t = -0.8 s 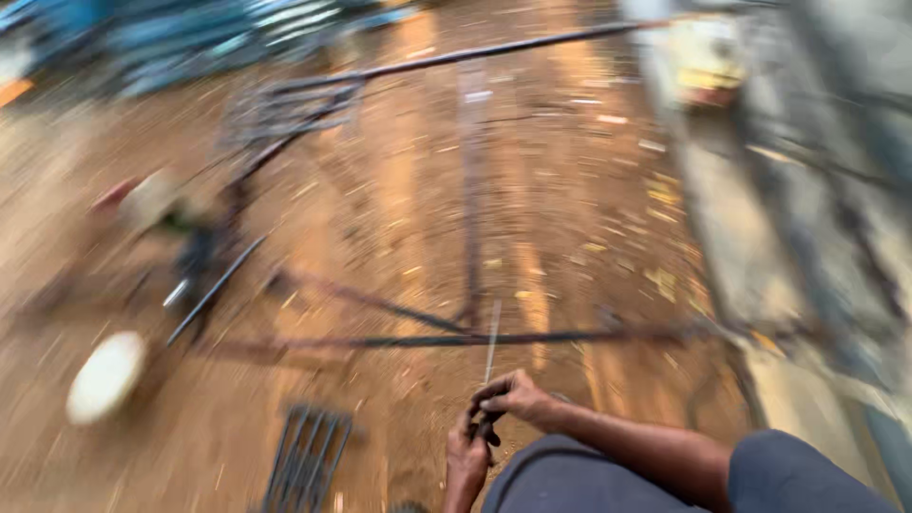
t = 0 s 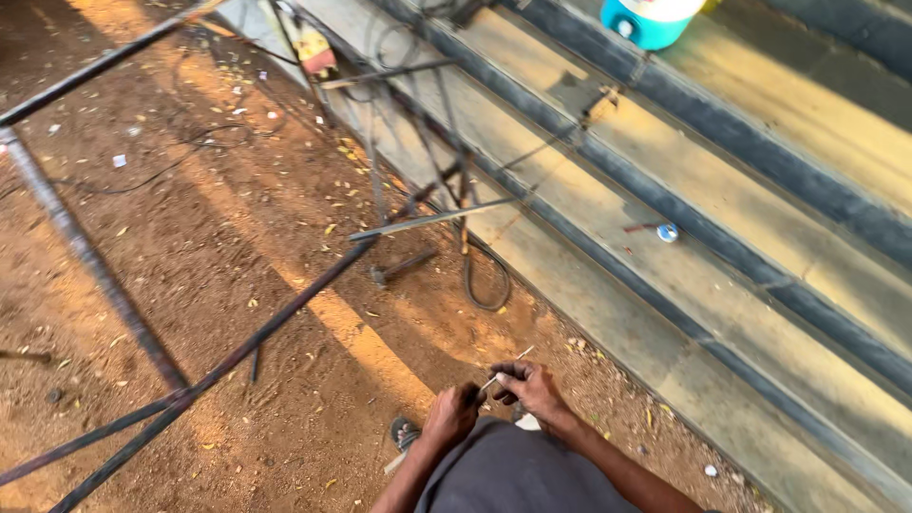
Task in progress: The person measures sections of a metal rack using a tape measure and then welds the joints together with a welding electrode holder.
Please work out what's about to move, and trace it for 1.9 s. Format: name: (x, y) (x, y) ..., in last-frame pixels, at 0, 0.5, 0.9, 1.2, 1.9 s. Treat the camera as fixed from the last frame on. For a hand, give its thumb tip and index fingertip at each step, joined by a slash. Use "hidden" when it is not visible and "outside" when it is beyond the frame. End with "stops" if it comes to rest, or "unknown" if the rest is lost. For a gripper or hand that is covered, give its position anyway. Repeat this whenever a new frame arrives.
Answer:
thin welding electrode rod: (506, 369) (546, 291) (573, 238) (592, 201) (543, 237)
left hand: (483, 396)/(478, 399) (557, 289)/(547, 288) (579, 203)/(567, 199) (591, 229)/(576, 222) (555, 239)/(543, 253)
right hand: (504, 371)/(497, 365) (646, 279)/(643, 283) (627, 196)/(630, 205) (614, 155)/(615, 164) (596, 123)/(610, 136)

